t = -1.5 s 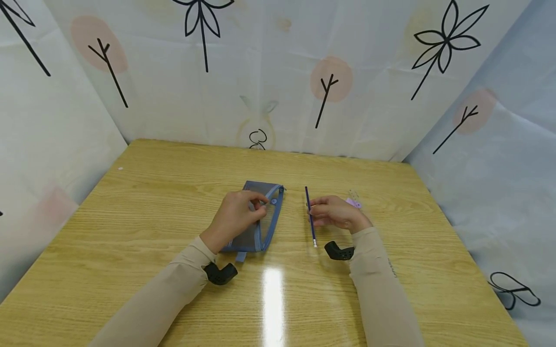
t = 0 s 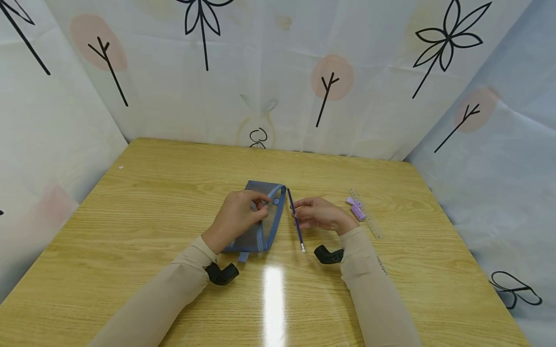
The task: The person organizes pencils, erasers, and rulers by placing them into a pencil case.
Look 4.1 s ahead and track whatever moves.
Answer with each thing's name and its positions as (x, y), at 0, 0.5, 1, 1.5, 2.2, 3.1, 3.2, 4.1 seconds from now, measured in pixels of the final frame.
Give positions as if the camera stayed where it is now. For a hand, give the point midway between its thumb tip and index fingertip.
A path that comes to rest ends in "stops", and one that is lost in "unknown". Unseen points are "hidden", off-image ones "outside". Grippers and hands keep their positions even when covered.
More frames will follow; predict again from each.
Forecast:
dark blue pencil: (295, 220) (290, 219) (282, 221) (274, 219) hidden hidden hidden hidden
right hand: (293, 210) (287, 210) (281, 209) (275, 207) (268, 210) (277, 206) (284, 202) (366, 197)

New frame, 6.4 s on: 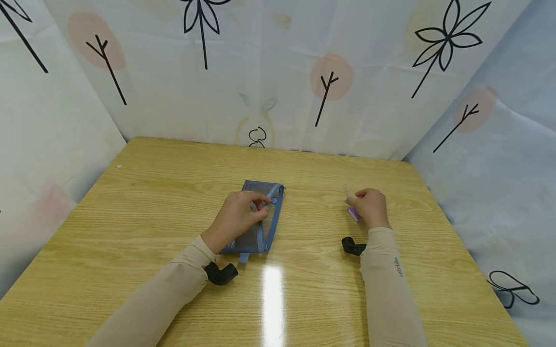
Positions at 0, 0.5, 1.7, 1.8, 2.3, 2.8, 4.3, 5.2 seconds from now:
clear plastic ruler: (357, 208) (337, 206) (313, 210) (309, 211) (299, 215) (287, 217) hidden hidden
right hand: (351, 198) (333, 193) (307, 198) (305, 198) (293, 203) (284, 207) (274, 207) (270, 201)

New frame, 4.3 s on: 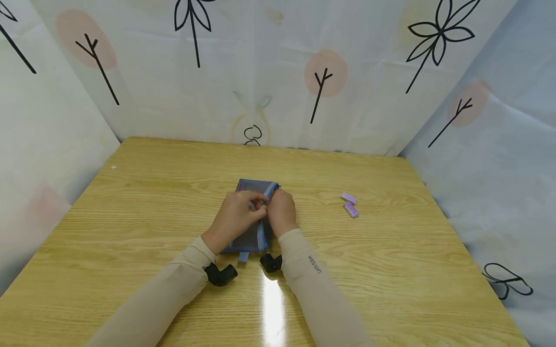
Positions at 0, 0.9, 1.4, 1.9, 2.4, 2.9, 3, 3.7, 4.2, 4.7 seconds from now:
purple eraser: (351, 210) (351, 210) (351, 210) (351, 210) (352, 210) (351, 211) (351, 211) (348, 211) (344, 209) (337, 206)
right hand: (270, 205) (266, 199) (303, 198) (351, 203) (350, 210) (349, 212) (349, 212) (348, 212) (343, 210) (336, 206)

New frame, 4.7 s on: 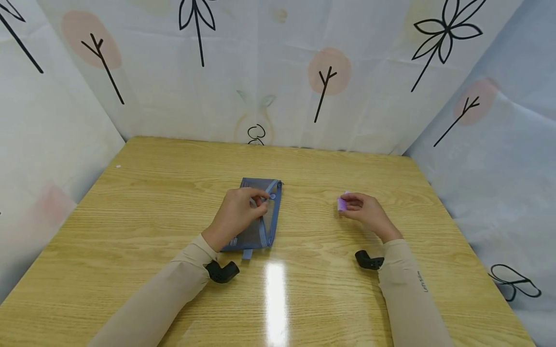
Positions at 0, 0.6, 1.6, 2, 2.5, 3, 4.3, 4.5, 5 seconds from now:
purple eraser: (341, 205) (335, 206) (328, 204) (320, 206) (305, 209) (290, 214) (274, 222) (273, 222) (268, 223)
right hand: (341, 205) (333, 207) (326, 205) (319, 207) (304, 211) (289, 215) (272, 224) (270, 224) (266, 225)

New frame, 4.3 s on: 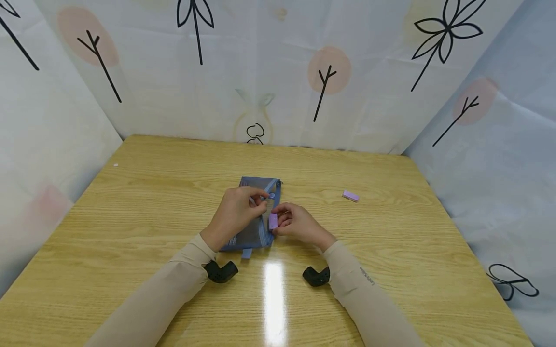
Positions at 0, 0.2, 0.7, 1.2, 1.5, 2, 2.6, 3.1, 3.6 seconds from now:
right hand: (271, 223) (269, 224) (265, 225) (264, 224) (264, 225) (263, 225) (299, 194) (344, 185) (347, 192)

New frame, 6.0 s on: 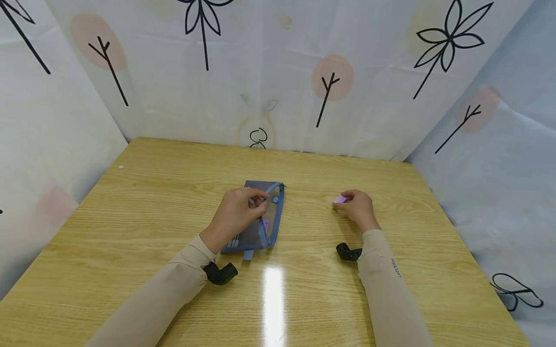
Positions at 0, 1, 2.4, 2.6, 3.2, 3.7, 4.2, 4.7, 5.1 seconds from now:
light purple eraser: (340, 200) (324, 196) (292, 201) (288, 202) (280, 202) (273, 203) (271, 206) stops
right hand: (338, 200) (321, 197) (287, 202) (284, 203) (275, 204) (269, 205) (267, 207) stops

